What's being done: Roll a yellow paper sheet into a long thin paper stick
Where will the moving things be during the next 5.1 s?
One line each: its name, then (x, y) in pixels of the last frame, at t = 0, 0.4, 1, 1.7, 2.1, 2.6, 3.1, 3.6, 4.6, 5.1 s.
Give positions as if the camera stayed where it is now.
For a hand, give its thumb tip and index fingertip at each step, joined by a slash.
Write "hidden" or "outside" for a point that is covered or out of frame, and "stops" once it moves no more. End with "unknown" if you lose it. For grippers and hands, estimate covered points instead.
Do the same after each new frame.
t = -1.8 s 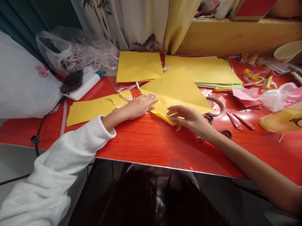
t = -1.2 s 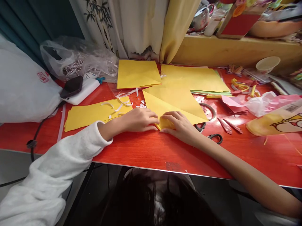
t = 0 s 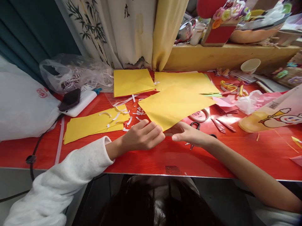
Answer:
creased yellow square paper sheet: (174, 104) (163, 113) (162, 109) (166, 109) (170, 97) (156, 105) stops
left hand: (160, 133)/(158, 133) (162, 139)/(164, 138) (159, 132)/(156, 133) (162, 139)/(162, 138) (159, 135)/(158, 136) (158, 131)/(156, 132) (157, 130)/(155, 131) (158, 131)/(156, 131) (159, 132)/(154, 133) (160, 133)/(157, 130)
right hand: (168, 135)/(157, 130) (164, 129)/(156, 124) (161, 127)/(160, 130) (176, 120)/(175, 110) (180, 113)/(181, 108) (164, 126)/(167, 129) (163, 126)/(166, 128) (161, 128)/(156, 132) (162, 128)/(160, 132) (161, 129)/(163, 131)

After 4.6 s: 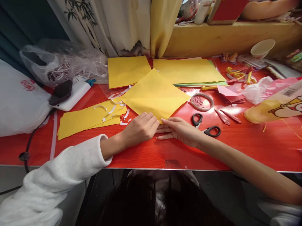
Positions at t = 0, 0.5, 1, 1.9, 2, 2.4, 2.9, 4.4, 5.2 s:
left hand: (157, 125)/(153, 126) (159, 126)/(156, 123) (158, 123)/(157, 119) (158, 123)/(157, 120) (158, 123)/(157, 121) (158, 124)/(156, 124) (158, 123)/(155, 124) (157, 122)/(157, 121) (158, 121)/(155, 122)

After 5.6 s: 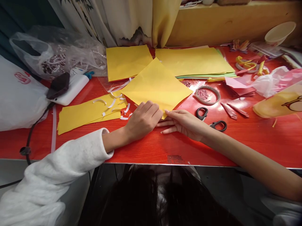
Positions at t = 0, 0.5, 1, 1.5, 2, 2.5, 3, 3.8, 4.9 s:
left hand: (161, 114)/(156, 117) (162, 118)/(158, 118) (161, 118)/(159, 116) (161, 117)/(158, 117) (161, 118)/(157, 119) (161, 118)/(157, 119) (164, 121)/(161, 113) (163, 117)/(158, 117) (161, 115)/(156, 116)
right hand: (164, 112)/(163, 117) (165, 112)/(162, 117) (166, 110)/(162, 114) (165, 110)/(163, 116) (166, 110)/(167, 116) (164, 113)/(164, 118) (164, 115)/(170, 117) stops

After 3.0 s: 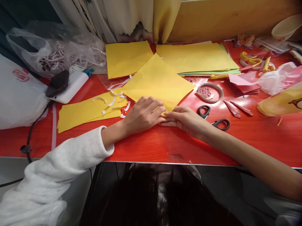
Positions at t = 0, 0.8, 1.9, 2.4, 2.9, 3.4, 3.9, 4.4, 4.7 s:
left hand: (165, 120)/(162, 111) (164, 115)/(159, 115) (162, 113)/(157, 114) (163, 115)/(158, 115) (163, 115)/(159, 115) (162, 115)/(161, 114) (164, 116)/(160, 114) (164, 116)/(160, 115) (164, 116)/(158, 116)

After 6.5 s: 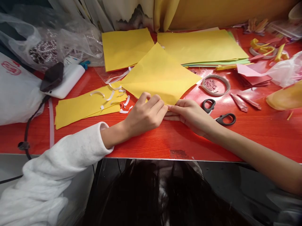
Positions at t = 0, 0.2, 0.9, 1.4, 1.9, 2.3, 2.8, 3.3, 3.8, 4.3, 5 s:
left hand: (165, 110)/(161, 110) (164, 109)/(162, 109) (166, 111)/(162, 110) (165, 112)/(159, 113) (166, 110)/(163, 106) (164, 110)/(161, 109) (164, 111)/(160, 110) (164, 112)/(158, 113) (162, 110)/(159, 111) (160, 110)/(156, 111) (160, 111)/(154, 114)
right hand: (166, 106)/(175, 110) (166, 105)/(176, 110) (166, 106)/(176, 110) (167, 105)/(176, 110) (165, 108)/(172, 110) (168, 106)/(174, 109) (168, 106)/(174, 110) (168, 106)/(173, 110) (167, 106)/(175, 110) (170, 108)/(174, 113) (170, 113)/(171, 117)

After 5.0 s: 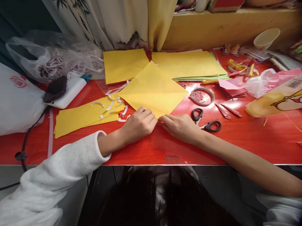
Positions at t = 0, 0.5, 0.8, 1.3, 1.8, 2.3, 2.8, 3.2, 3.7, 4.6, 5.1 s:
left hand: (155, 120)/(150, 123) (155, 119)/(151, 120) (155, 120)/(150, 122) (154, 118)/(150, 120) (154, 119)/(150, 121) (154, 119)/(149, 121) (153, 118)/(149, 120) (153, 118)/(149, 120) (153, 117)/(149, 119) (153, 116)/(151, 117) (153, 117)/(152, 116)
right hand: (165, 121)/(166, 125) (164, 121)/(166, 125) (164, 121)/(163, 121) (165, 120)/(163, 121) (166, 119)/(166, 122) (165, 119)/(163, 120) (164, 118)/(165, 122) stops

